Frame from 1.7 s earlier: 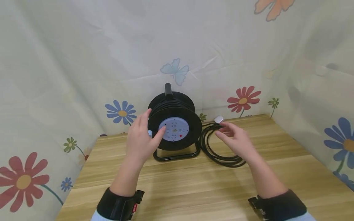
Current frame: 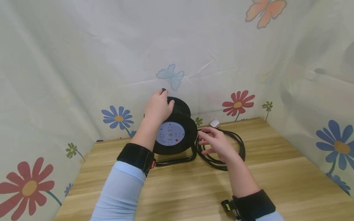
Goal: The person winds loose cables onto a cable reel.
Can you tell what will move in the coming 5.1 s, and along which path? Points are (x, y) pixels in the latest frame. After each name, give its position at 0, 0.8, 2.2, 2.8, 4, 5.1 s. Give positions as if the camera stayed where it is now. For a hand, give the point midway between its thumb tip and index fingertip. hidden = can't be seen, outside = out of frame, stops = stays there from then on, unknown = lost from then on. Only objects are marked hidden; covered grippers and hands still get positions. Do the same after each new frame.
black cable reel: (171, 128) (171, 128) (156, 137) (144, 141) (127, 149) (125, 153)
left hand: (173, 97) (171, 96) (155, 102) (142, 106) (122, 113) (121, 117)
right hand: (202, 130) (200, 129) (194, 132) (185, 135) (166, 139) (175, 136)

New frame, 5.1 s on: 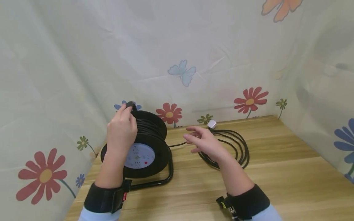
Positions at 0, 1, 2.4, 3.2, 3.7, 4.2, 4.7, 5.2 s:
black cable with white plug: (223, 148) (222, 149) (237, 152) (241, 152) stops
left hand: (135, 111) (135, 112) (136, 114) (136, 113) (136, 112) (118, 126) (107, 150) (110, 166)
right hand: (187, 132) (214, 163) (258, 168) (265, 164) (252, 155) (227, 149) (201, 149) (184, 150)

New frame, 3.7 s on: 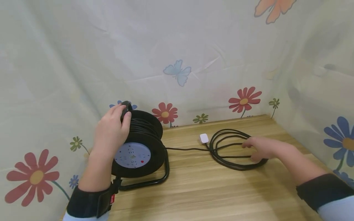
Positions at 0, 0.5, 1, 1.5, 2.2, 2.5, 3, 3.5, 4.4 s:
left hand: (132, 110) (113, 123) (102, 148) (105, 164) (110, 170) stops
right hand: (246, 153) (221, 146) (196, 147) (179, 148) (170, 147) (171, 150) (176, 149) (183, 148) (210, 140)

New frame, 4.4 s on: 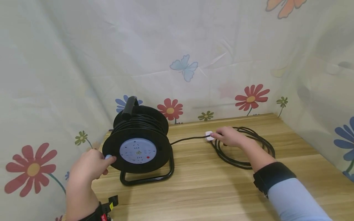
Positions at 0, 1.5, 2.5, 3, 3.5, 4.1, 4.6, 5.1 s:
black cable with white plug: (242, 147) (241, 147) (228, 149) (220, 148) (216, 149) stops
left hand: (115, 165) (114, 150) (129, 138) (143, 138) (150, 139) stops
right hand: (216, 137) (205, 142) (190, 146) (181, 150) (176, 151) (178, 150) (185, 142) (190, 141)

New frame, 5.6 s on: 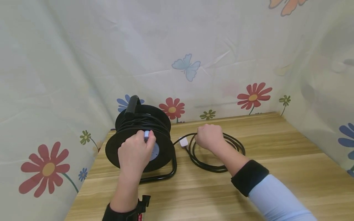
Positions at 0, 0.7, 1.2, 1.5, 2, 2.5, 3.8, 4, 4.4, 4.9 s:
black cable with white plug: (216, 150) (215, 149) (216, 148) (216, 147) (216, 146) (219, 144) (224, 146) stops
left hand: (151, 139) (151, 139) (151, 140) (150, 140) (150, 139) (151, 140) (156, 142) (156, 141) (155, 138) (159, 139)
right hand: (203, 137) (224, 128) (227, 127) (227, 124) (226, 124) (228, 121) (235, 129) (239, 126) (242, 121) (239, 123)

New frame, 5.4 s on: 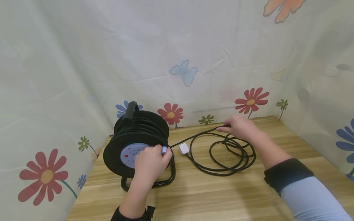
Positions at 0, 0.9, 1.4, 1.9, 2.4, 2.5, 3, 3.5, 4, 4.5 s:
black cable with white plug: (221, 151) (216, 153) (213, 156) (215, 156) (215, 156) (214, 156) (213, 153) (215, 150) (215, 147) (215, 145)
left hand: (168, 153) (170, 164) (169, 170) (165, 174) stops
right hand: (224, 132) (207, 134) (201, 138) (194, 143) (191, 144) (192, 144) (206, 135) (216, 130) (223, 130) (224, 130)

